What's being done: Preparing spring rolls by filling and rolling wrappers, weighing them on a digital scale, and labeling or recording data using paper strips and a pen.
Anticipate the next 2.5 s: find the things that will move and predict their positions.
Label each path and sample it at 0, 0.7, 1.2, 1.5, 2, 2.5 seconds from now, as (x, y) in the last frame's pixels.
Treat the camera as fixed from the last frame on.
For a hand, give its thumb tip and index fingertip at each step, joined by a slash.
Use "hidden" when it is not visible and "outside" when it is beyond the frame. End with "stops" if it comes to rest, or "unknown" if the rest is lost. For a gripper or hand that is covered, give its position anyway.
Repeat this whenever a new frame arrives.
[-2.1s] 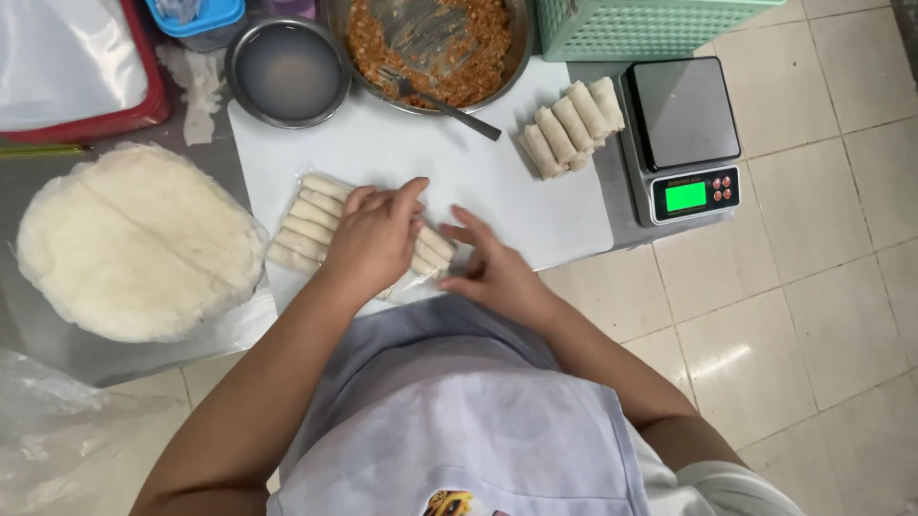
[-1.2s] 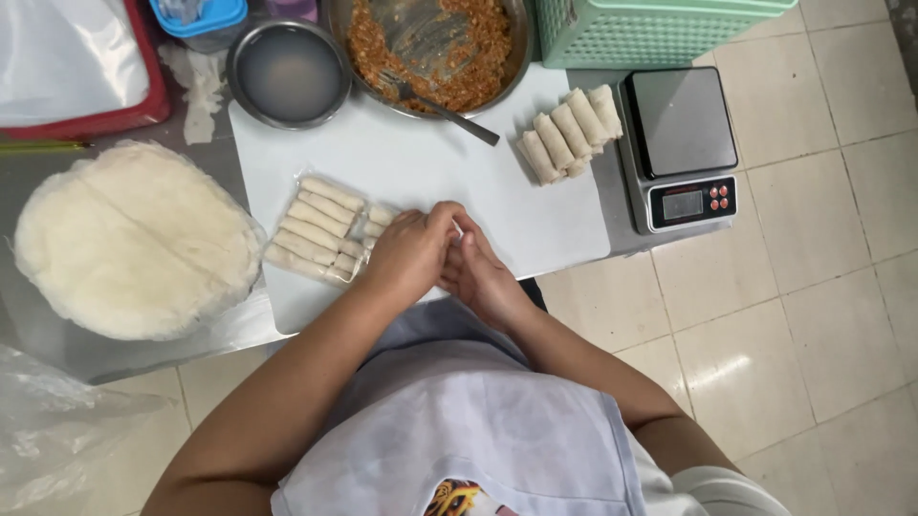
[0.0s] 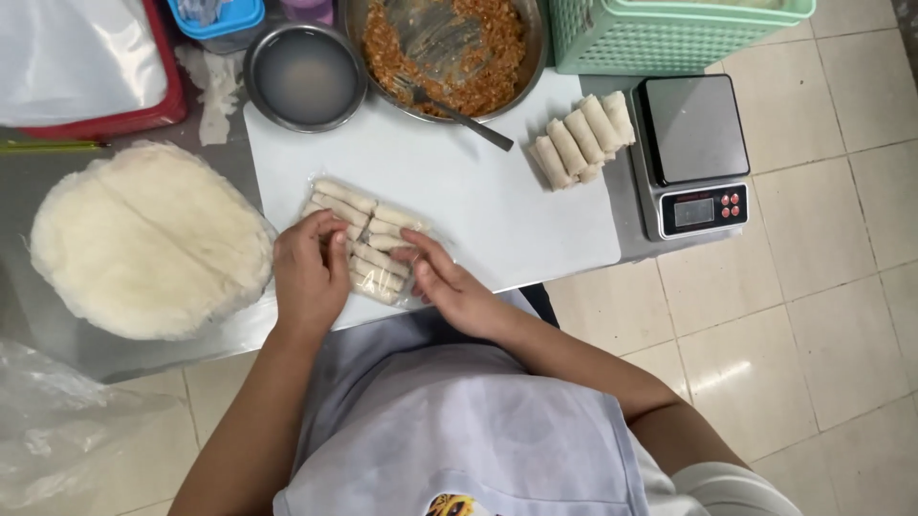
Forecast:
left hand: (339, 232)/(335, 217) (308, 222)/(283, 200) (330, 225)/(316, 202) (415, 237)/(419, 206) (391, 253)/(390, 225) (415, 305)/(416, 296)
right hand: (418, 262)/(403, 238) (470, 247)/(453, 230) (466, 238)/(457, 221) (458, 238)/(447, 219) (470, 233)/(450, 210) (462, 260)/(461, 215)

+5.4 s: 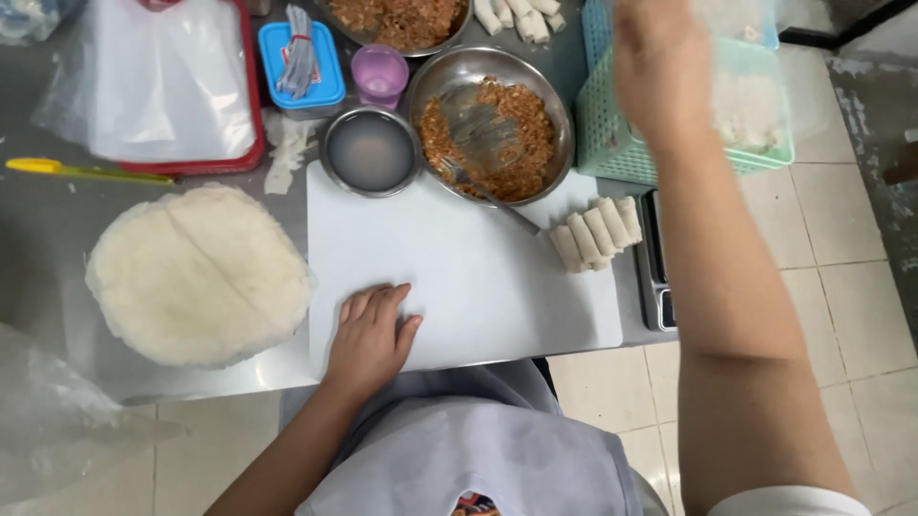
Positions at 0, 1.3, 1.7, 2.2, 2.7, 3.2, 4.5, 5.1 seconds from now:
bundle of paper strips with red rubber band: (297, 52) (351, 131) (463, 317) (440, 336) (450, 337) (438, 326) (441, 326) (431, 332)
left hand: (417, 318)/(404, 286) (351, 151)/(329, 105) (424, 320)/(388, 248) (464, 331)/(451, 300) (464, 334)/(452, 303) (448, 310)/(438, 290) (461, 324)/(432, 290) (448, 318)/(419, 293)
right hand: (584, 33)/(577, 35) (442, 319)/(434, 313) (460, 351)/(461, 325) (491, 320)/(502, 291) (464, 322)/(476, 313) (490, 339)/(488, 336) (463, 308)/(468, 303) (444, 310)/(448, 296)

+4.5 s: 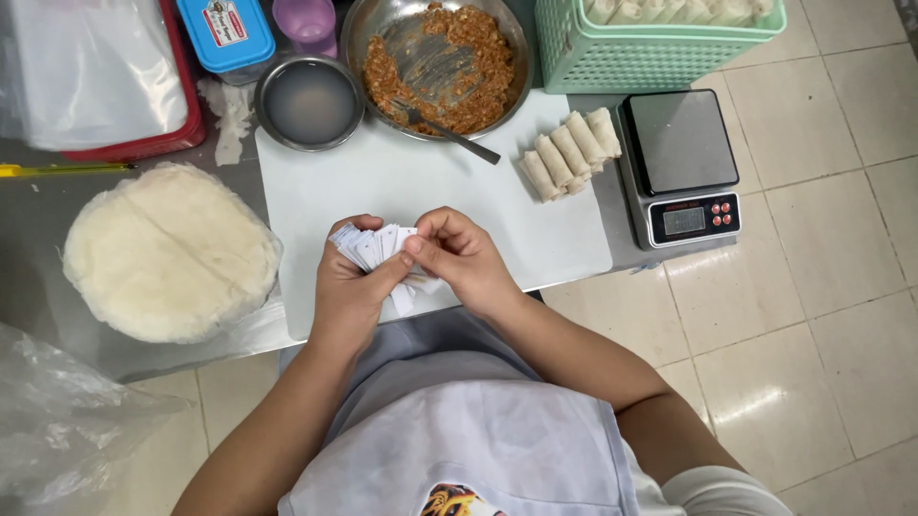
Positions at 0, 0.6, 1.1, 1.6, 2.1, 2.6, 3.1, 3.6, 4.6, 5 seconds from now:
bundle of paper strips with red rubber band: (386, 261) (377, 268) (368, 261) (375, 264) (372, 262) (367, 260) (364, 265) (363, 260) (366, 268) (355, 258)
left hand: (411, 258)/(379, 228) (396, 253)/(366, 234) (387, 245)/(362, 223) (412, 254)/(378, 225) (391, 247)/(361, 221) (388, 244)/(357, 221) (380, 245)/(353, 224) (383, 246)/(359, 220) (385, 256)/(355, 229) (369, 233)/(352, 216)
right hand: (410, 241)/(415, 236) (387, 245)/(392, 230) (412, 264)/(411, 262) (391, 236)/(397, 229) (391, 238)/(388, 224) (395, 248)/(393, 224) (406, 254)/(390, 246) (411, 254)/(410, 252) (386, 241)/(381, 221) (392, 273)/(387, 267)

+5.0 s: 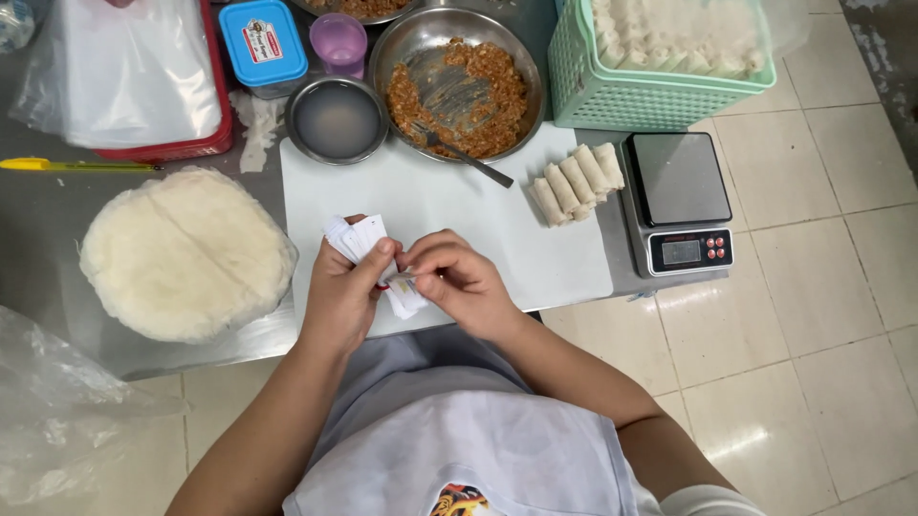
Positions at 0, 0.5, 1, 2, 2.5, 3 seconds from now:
bundle of paper strips with red rubber band: (377, 264) (394, 262) (402, 267) (402, 238) stops
single white paper strip: hidden (414, 258) (418, 250) hidden hidden outside
left hand: (390, 242)/(374, 225) (399, 259)/(401, 241) (422, 275)/(418, 247) (414, 255)/(418, 219) (414, 257)/(423, 222) (414, 256)/(424, 223)
right hand: (414, 279)/(409, 273) (409, 249)/(407, 234) (421, 233)/(424, 219) unknown

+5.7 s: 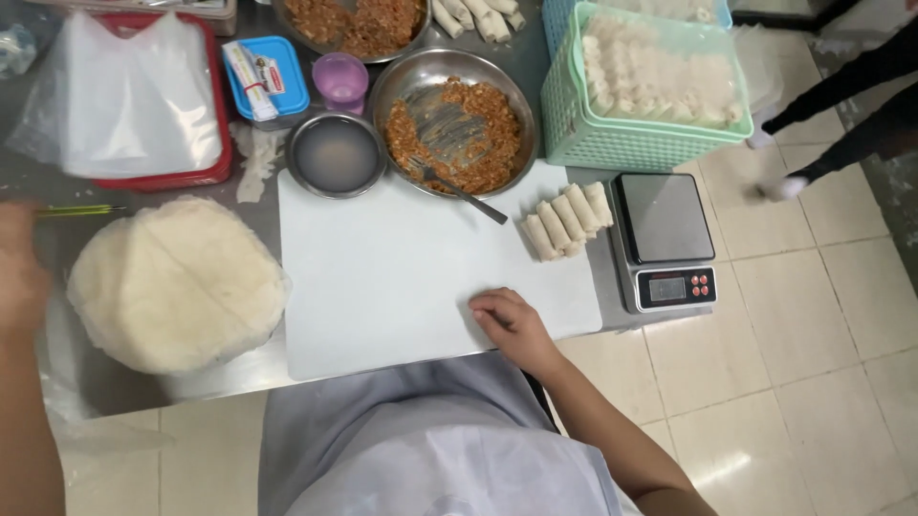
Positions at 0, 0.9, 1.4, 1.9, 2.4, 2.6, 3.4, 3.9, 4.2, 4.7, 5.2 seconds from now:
yellow pen: hidden (525, 350) (485, 362) (486, 358) (484, 359) (485, 363) (486, 359) (516, 368) (561, 348) stops
right hand: (477, 314)/(469, 307) (462, 333)/(462, 325) (467, 339)/(458, 330) (467, 338)/(458, 328) (466, 336)/(460, 332) (467, 337)/(460, 332) (466, 333)/(462, 329) (499, 352)/(481, 341) (534, 346)/(530, 330) (531, 358)/(533, 328) (531, 360)/(532, 326)

